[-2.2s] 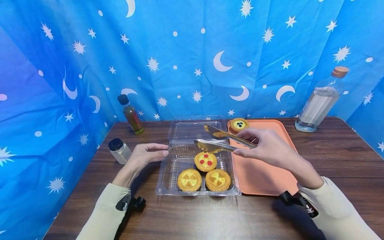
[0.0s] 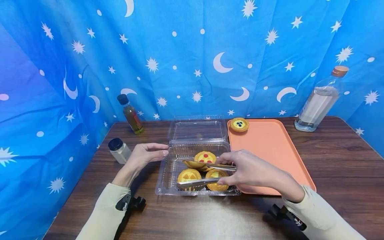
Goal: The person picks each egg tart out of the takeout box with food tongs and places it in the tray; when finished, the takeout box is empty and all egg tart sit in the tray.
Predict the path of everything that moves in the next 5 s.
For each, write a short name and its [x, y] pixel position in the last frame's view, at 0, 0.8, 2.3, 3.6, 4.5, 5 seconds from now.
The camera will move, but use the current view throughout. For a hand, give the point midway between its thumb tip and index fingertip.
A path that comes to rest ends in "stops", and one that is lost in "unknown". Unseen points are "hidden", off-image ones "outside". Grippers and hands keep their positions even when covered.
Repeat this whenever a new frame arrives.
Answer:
metal food tongs: [209, 174] [209, 173] [217, 160] [253, 134] [267, 125] [275, 124]
egg tart with yellow fruit pieces: [189, 179] [190, 179] [195, 165] [229, 134] [247, 122] [257, 122]
right hand: [219, 174] [218, 173] [229, 163] [264, 139] [279, 131] [286, 131]

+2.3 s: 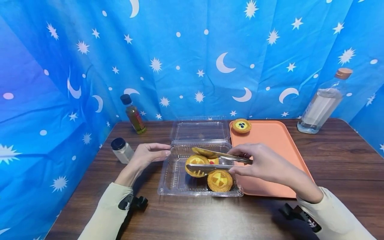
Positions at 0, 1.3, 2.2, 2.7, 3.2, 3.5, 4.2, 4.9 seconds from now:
metal food tongs: [220, 161] [255, 135] [270, 126] [277, 125] [283, 126] [285, 127] [290, 126] [279, 123]
egg tart with yellow fruit pieces: [197, 165] [231, 135] [250, 124] [259, 123] [266, 124] [269, 125] stops
right hand: [232, 165] [267, 140] [282, 133] [288, 132] [294, 133] [297, 133] [301, 133] [288, 129]

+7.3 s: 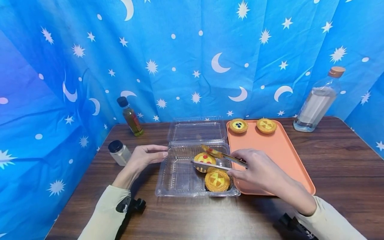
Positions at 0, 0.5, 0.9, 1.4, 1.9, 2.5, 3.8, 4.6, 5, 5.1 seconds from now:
metal food tongs: [221, 161] [219, 160] [218, 160] [220, 162] [222, 164] [220, 162] [240, 146] [255, 141] [260, 140] [260, 141]
egg tart with red berries: [205, 162] [204, 162] [203, 162] [204, 162] [205, 162] [204, 161] [218, 142] [234, 135] [240, 136] [241, 137]
right hand: [231, 165] [230, 164] [229, 165] [231, 166] [232, 170] [231, 168] [252, 155] [267, 148] [270, 148] [271, 149]

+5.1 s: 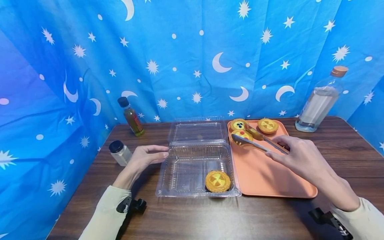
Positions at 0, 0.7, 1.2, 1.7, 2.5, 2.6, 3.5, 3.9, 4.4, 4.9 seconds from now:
metal food tongs: [262, 141] [263, 143] [263, 144] [264, 145] [262, 140] [261, 140] [243, 162] [239, 169] [236, 172] [235, 173]
right hand: [272, 149] [273, 151] [272, 150] [274, 150] [273, 146] [271, 146] [255, 165] [249, 170] [246, 172] [243, 173]

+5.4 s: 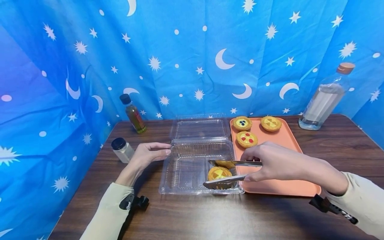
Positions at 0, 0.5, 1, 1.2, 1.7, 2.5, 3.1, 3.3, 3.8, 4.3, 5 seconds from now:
metal food tongs: [237, 172] [236, 166] [244, 157] [250, 152] [268, 143] [288, 137] [294, 139] [295, 139] [296, 140] [296, 141] [298, 138]
egg tart with yellow fruit pieces: [220, 177] [218, 169] [221, 157] [225, 153] [242, 141] [265, 135] [272, 137] [273, 138] stops
right hand: [244, 172] [245, 167] [254, 160] [261, 157] [279, 147] [298, 143] [304, 144] [305, 144] [306, 145] [307, 146] [309, 142]

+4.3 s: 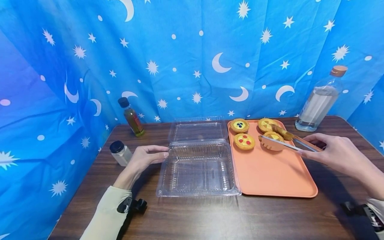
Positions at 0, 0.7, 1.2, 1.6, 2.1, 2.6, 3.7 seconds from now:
metal food tongs: [293, 142] [295, 139] [301, 130] [315, 131] [322, 134] [324, 139] [327, 156]
right hand: [303, 147] [305, 144] [310, 137] [325, 138] [334, 143] [340, 148] [339, 155]

